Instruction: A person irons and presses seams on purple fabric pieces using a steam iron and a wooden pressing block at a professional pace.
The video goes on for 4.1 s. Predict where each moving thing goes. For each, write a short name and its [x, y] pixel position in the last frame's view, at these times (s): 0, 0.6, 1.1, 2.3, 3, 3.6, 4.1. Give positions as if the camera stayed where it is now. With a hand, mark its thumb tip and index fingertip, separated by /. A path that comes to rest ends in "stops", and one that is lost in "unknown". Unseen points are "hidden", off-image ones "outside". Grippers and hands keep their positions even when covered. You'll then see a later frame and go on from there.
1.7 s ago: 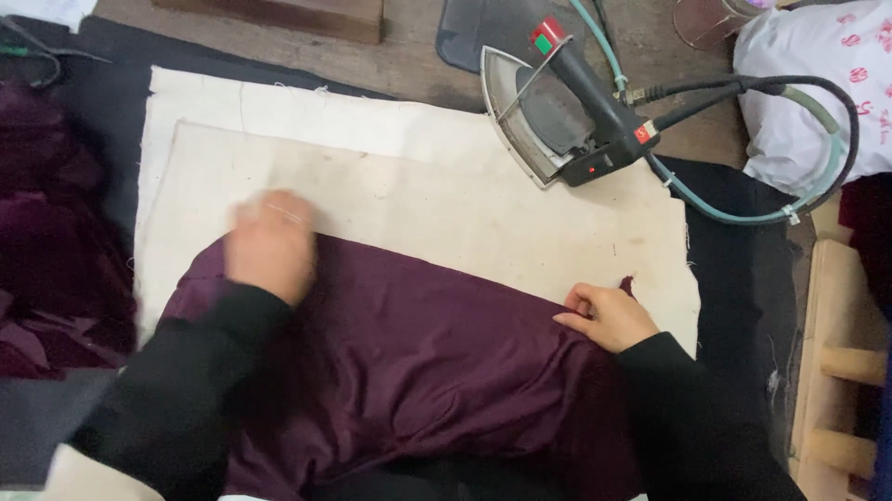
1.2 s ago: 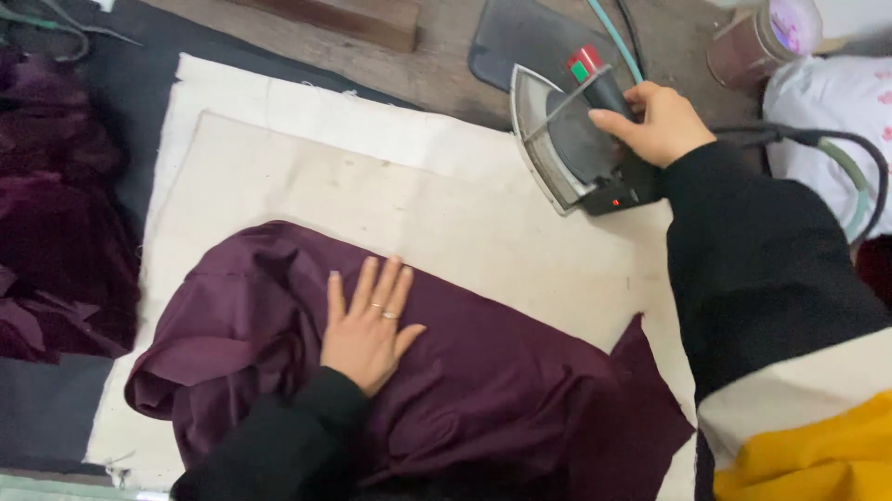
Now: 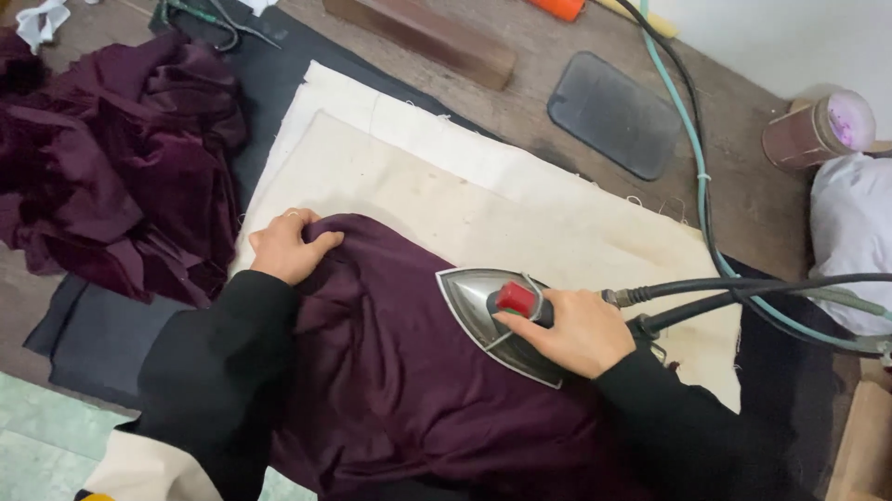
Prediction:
steam iron: [519, 323] [467, 283] [623, 257] [654, 217] stops
purple garment piece: [411, 369] [403, 371] [448, 376] [467, 450] [478, 450] [483, 457] [492, 440]
left hand: [339, 235]/[321, 233] [333, 229]/[324, 230] [364, 209]/[338, 216] [372, 370]/[383, 336] [393, 370]/[400, 361] [430, 367]/[437, 316] [449, 334]/[466, 323]
right hand: [495, 319]/[538, 329] [444, 276]/[491, 286] [608, 225]/[652, 242] [585, 379]/[580, 373] [577, 417]/[571, 400] [590, 370]/[585, 361] [591, 357]/[586, 350]

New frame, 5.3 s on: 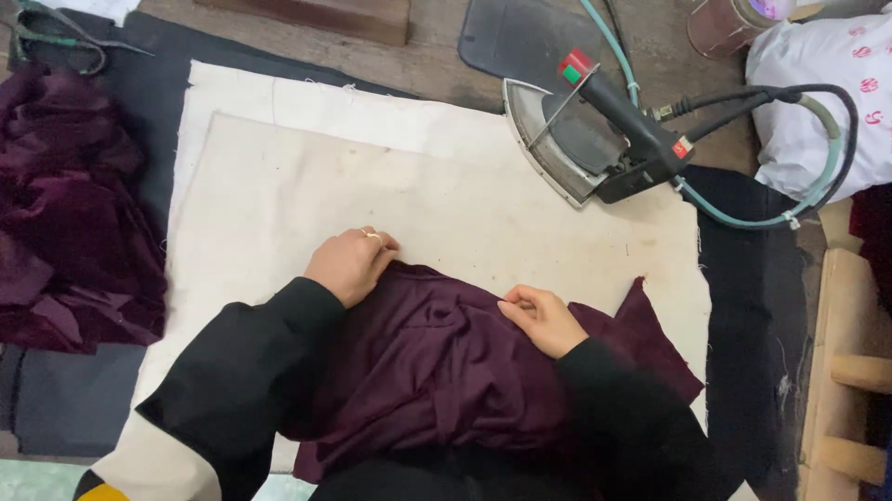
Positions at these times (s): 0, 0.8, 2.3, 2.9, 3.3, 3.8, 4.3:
steam iron: [585, 139] [585, 139] [546, 214] [494, 250] [504, 212] [578, 137] [588, 136]
purple garment piece: [460, 373] [453, 358] [464, 356] [449, 357] [444, 354] [430, 365] [434, 405]
left hand: [395, 257]/[393, 255] [406, 244]/[398, 249] [412, 234]/[385, 231] [387, 228]/[368, 231] [375, 227]/[362, 234] [391, 252]/[389, 249] [377, 315]/[376, 309]
right hand: [501, 305]/[500, 311] [506, 309]/[504, 315] [529, 196]/[586, 213] [475, 254]/[521, 250] [474, 196]/[530, 208] [534, 114]/[557, 86] [468, 315]/[464, 312]

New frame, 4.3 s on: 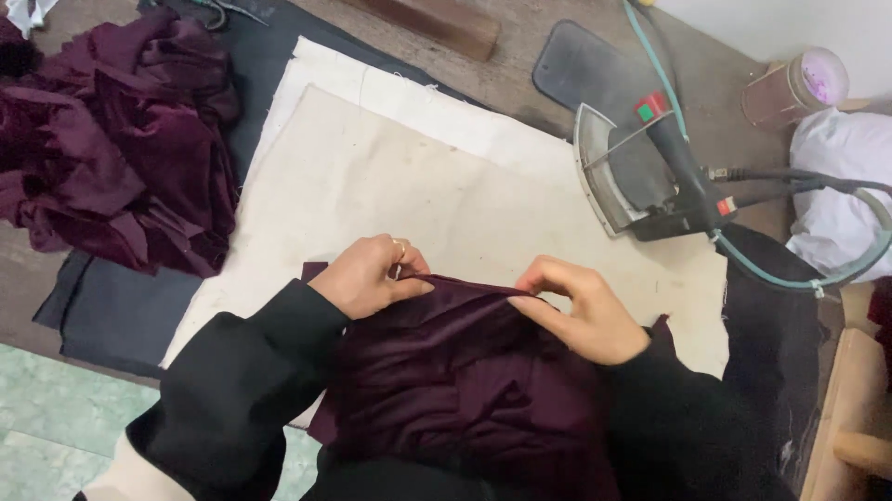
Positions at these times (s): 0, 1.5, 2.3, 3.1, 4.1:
steam iron: [644, 174] [644, 174] [617, 172] [531, 249] [467, 193]
purple garment piece: [467, 379] [447, 341] [459, 350] [458, 348] [437, 338]
left hand: [427, 286]/[426, 282] [415, 210]/[400, 206] [453, 228]/[396, 189] [417, 216]/[390, 211] [369, 210]/[372, 200]
right hand: [515, 299]/[513, 296] [550, 239]/[557, 245] [614, 135]/[645, 176] [524, 250]/[563, 251] [457, 190]/[504, 186]

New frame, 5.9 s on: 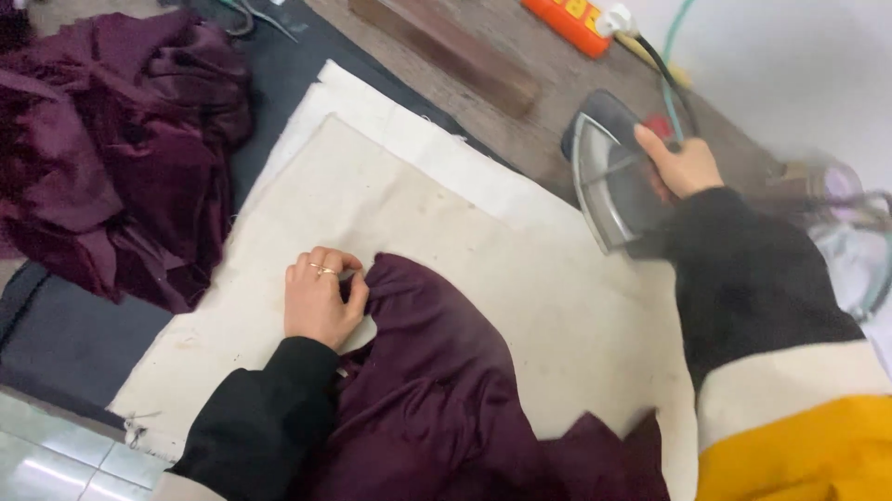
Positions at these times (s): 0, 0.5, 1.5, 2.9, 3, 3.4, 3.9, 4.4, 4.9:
purple garment piece: [432, 404] [523, 482] hidden hidden hidden [286, 375] [188, 333] outside [31, 487]
blue padded sleeve board: hidden outside outside outside outside [732, 499] [698, 496] outside outside
left hand: [358, 276]/[356, 272] [526, 438]/[527, 381] unknown
right hand: [639, 129]/[658, 185] [711, 476]/[711, 467] outside outside outside outside outside outside [421, 389]/[395, 342]

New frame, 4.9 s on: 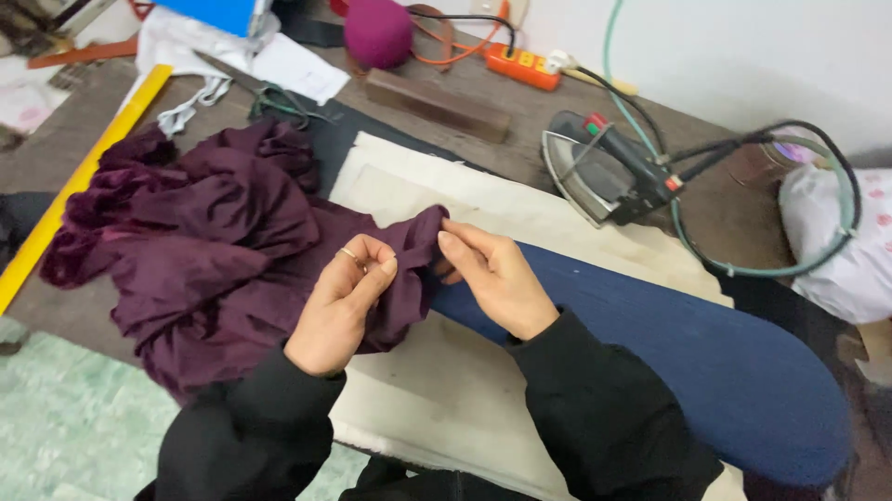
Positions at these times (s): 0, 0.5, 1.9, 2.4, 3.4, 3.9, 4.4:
purple garment piece: [258, 271] [227, 287] [469, 370] [490, 371] [622, 369] [589, 318] [564, 280]
left hand: [389, 265]/[397, 270] [358, 272]/[364, 278] [511, 287]/[503, 273] [597, 358]/[600, 331] [419, 322]/[397, 308] unknown
right hand: [436, 237]/[420, 227] [383, 275]/[386, 273] outside [756, 357]/[761, 394] outside unknown

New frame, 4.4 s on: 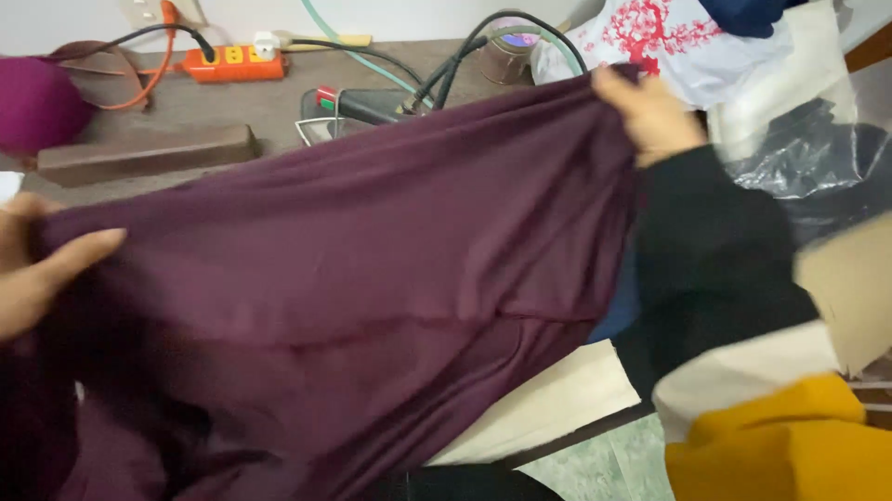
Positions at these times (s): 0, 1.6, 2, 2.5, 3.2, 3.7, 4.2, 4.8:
purple garment piece: [355, 285] [388, 321] [391, 319] [395, 316] [389, 323] [400, 327] [389, 316] [420, 306]
blue padded sleeve board: [620, 299] [620, 299] [620, 299] [620, 299] [620, 299] [620, 299] [536, 298] [441, 296]
left hand: [116, 234]/[75, 230] [161, 317]/[170, 307] [179, 313]/[174, 323] [182, 292]/[178, 297] [154, 380]/[137, 381] [137, 383]/[133, 381] [115, 350]/[122, 344] [216, 292]/[233, 283]
right hand: [596, 67]/[596, 80] [606, 218]/[613, 228] [594, 220]/[599, 225] [602, 191]/[614, 194] [633, 294]/[641, 299] [653, 295]/[660, 298] [605, 253]/[596, 229] [618, 214]/[602, 203]

